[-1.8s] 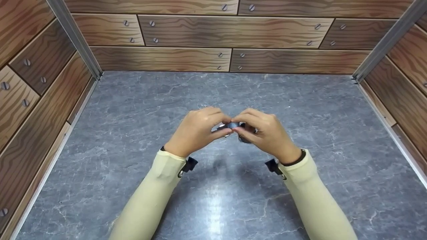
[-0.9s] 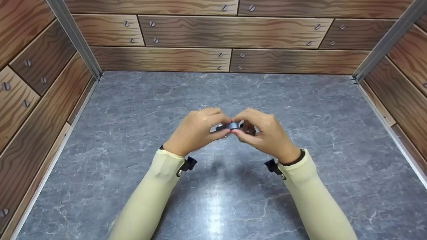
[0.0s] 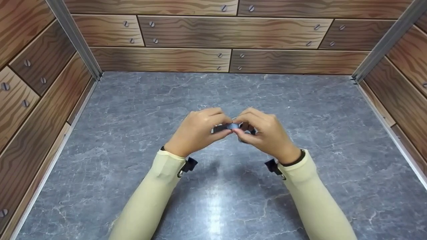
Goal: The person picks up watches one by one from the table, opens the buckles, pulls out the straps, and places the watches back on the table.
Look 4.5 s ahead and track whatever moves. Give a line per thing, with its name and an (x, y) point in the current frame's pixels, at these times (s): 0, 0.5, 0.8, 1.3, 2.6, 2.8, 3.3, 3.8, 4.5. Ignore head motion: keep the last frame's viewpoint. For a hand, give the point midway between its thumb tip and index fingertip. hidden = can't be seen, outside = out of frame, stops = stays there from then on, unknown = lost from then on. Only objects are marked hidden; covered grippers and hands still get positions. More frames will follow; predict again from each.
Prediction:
light blue digital watch: (229, 127) (230, 126) (229, 128) (227, 127) (228, 133) (227, 136) (225, 138) (227, 133) (227, 130)

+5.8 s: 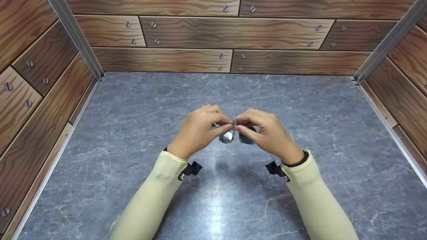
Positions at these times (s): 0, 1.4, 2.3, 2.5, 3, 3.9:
left hand: (239, 129) (232, 128) (240, 129) (241, 128) (241, 125) (237, 119)
right hand: (240, 129) (242, 128) (243, 126) (242, 127) (244, 123) (246, 123)

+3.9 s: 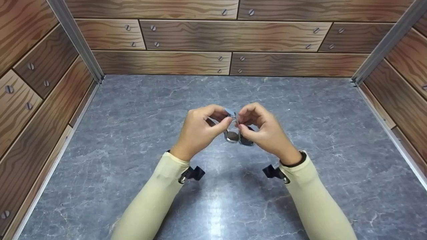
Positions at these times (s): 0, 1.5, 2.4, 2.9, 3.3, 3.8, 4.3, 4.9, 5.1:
light blue digital watch: (231, 133) (234, 132) (235, 130) (234, 130) (233, 127) (229, 131) (226, 136) (216, 141) (214, 142)
left hand: (235, 121) (238, 122) (241, 124) (238, 122) (232, 115) (229, 119) (227, 123) (219, 129) (217, 131)
right hand: (245, 125) (244, 126) (244, 126) (243, 128) (245, 124) (247, 118) (243, 122) (230, 129) (227, 129)

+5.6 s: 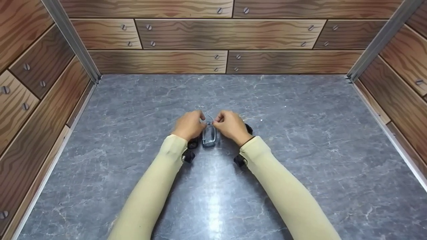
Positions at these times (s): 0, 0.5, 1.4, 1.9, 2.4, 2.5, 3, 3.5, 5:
large round black watch: (249, 129) (249, 129) (249, 129) (249, 129) (241, 131) (242, 130) (242, 130) (240, 130) (237, 117)
left hand: (211, 126) (210, 129) (208, 115) (207, 127) (208, 130) (208, 129) (209, 130) (209, 130) (214, 129)
right hand: (222, 126) (223, 127) (260, 116) (256, 131) (258, 136) (258, 136) (258, 136) (258, 135) (259, 120)

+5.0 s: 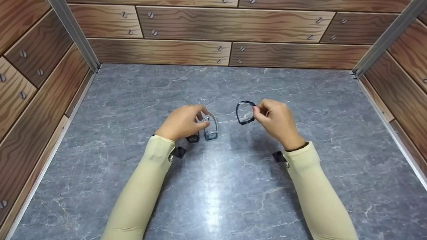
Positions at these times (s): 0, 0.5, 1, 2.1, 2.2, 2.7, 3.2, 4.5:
large round black watch: (246, 113) (247, 111) (247, 114) (238, 115) (237, 115) (238, 115) (235, 118) (235, 120)
left hand: (216, 122) (220, 105) (238, 112) (239, 120) (238, 120) (240, 117) (241, 121) (240, 122)
right hand: (262, 115) (262, 112) (262, 114) (247, 116) (246, 117) (247, 119) (245, 121) (244, 122)

